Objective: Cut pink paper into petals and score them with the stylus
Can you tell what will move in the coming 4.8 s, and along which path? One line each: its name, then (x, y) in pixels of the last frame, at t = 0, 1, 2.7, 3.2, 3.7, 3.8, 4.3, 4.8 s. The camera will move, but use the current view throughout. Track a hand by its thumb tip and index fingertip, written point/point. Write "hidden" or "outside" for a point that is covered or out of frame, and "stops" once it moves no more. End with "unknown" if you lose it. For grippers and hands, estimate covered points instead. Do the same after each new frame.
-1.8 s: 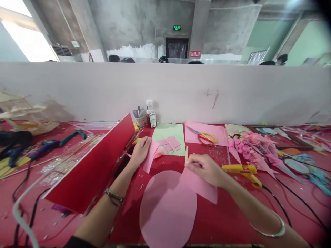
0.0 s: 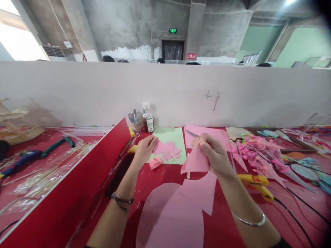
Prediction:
small pink paper offcut: (197, 160) (177, 160) (164, 131) (167, 137) (169, 141) stops
thin wooden stick: (175, 158) (175, 158) (175, 158) (175, 158) (175, 158) (175, 155) (161, 145) (166, 177)
left hand: (159, 139)/(156, 147) (176, 149)/(167, 158) (164, 130)/(163, 125) unknown
right hand: (192, 143)/(194, 152) (175, 152)/(179, 159) (193, 138)/(191, 136) (194, 139)/(192, 137) (193, 140)/(190, 142) (193, 142)/(191, 144) (197, 168)/(190, 166) (201, 208)/(189, 174)

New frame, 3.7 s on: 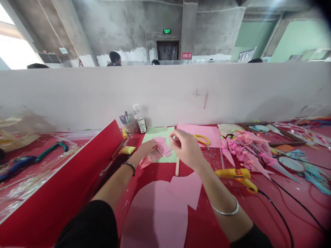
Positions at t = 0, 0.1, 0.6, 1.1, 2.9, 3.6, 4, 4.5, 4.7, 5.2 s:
large pink paper offcut: (187, 189) (187, 189) (187, 189) (187, 190) (156, 189) (169, 206) (171, 211) (196, 226) (165, 208) (166, 209)
thin wooden stick: (162, 154) (162, 154) (144, 145) (149, 176) (134, 178) stops
left hand: (159, 147)/(160, 144) (160, 148)/(160, 144) (139, 140)/(140, 138) (140, 169)/(140, 171) unknown
right hand: (173, 139)/(171, 141) (173, 140)/(171, 143) (177, 165)/(171, 164) (185, 204)/(176, 172) (173, 178)/(161, 168) (164, 186)/(170, 192) (163, 204)/(172, 208) (192, 196)/(193, 210) (166, 185)/(170, 192) (164, 193)/(171, 198)

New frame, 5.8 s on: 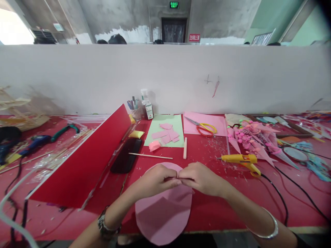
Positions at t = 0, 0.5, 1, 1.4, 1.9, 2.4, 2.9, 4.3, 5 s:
round pink paper cutout: (163, 204) (163, 204) (163, 204) (163, 204) (163, 204) (163, 204) (165, 201) (184, 196) (184, 195)
large pink paper offcut: (178, 191) (186, 207) (178, 164) (168, 132) (167, 130) stops
left hand: (182, 182)/(171, 188) (161, 151)/(156, 163) (176, 158)/(179, 168) (167, 132)/(167, 127) (162, 151)/(163, 135) (161, 164)/(164, 149) outside/(172, 204) (162, 197)/(160, 186) (161, 198)/(164, 188)
right hand: (178, 181)/(186, 187) (189, 186)/(192, 198) (183, 152)/(186, 162) (207, 182)/(205, 184) unknown

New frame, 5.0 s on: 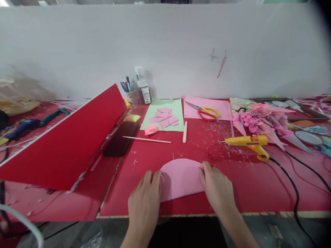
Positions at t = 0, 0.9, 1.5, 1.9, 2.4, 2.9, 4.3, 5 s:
round pink paper cutout: (181, 179) (179, 180) (182, 179) (182, 180) (174, 172) (171, 164) (187, 180) (173, 187)
left hand: (156, 182)/(160, 172) (155, 238)/(164, 199) (145, 247)/(159, 202) (138, 234)/(153, 205) unknown
right hand: (203, 169)/(204, 171) (202, 172)/(197, 167) (202, 215)/(192, 192) (224, 205)/(214, 188) (192, 187)/(190, 159) (196, 174)/(191, 173) (210, 169)/(218, 180) (193, 171)/(197, 179)

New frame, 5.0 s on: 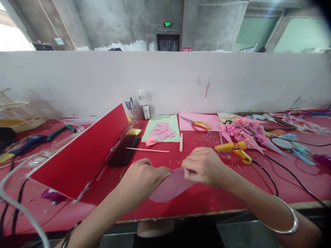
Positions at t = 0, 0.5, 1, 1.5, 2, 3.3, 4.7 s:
round pink paper cutout: (173, 185) (173, 186) (183, 178) (174, 174) (166, 173) (168, 170) (173, 168)
left hand: (170, 172)/(163, 179) (159, 176)/(149, 186) (165, 168)/(162, 174) (147, 166)/(146, 171) (144, 164)/(145, 169) (149, 165)/(149, 171) (152, 167)/(150, 173)
right hand: (188, 168)/(192, 175) (199, 157)/(194, 159) (179, 169)/(187, 174) (177, 159)/(181, 162) (183, 155)/(188, 160) (184, 153)/(188, 157) (188, 151)/(192, 156)

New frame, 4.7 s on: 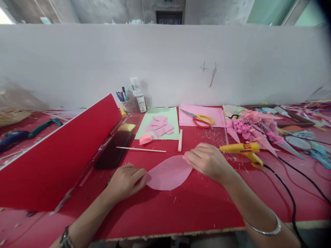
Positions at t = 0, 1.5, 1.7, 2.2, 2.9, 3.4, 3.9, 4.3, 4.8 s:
round pink paper cutout: (169, 173) (169, 175) (168, 175) (168, 176) (170, 171) (165, 181) (164, 187) (172, 199) (189, 180)
left hand: (143, 174)/(142, 179) (146, 175)/(142, 180) (145, 175)/(142, 181) (145, 171)/(140, 180) (153, 162)/(152, 168) (167, 163)/(161, 167) (159, 171)/(157, 175) (168, 177)/(166, 181) (128, 174)/(133, 177)
right hand: (187, 156)/(192, 162) (187, 156)/(190, 162) (186, 157)/(189, 162) (184, 158)/(186, 161) (186, 155)/(186, 159) (181, 159)/(180, 163) (204, 159)/(201, 164) (182, 176)/(182, 180) (213, 163)/(213, 169)

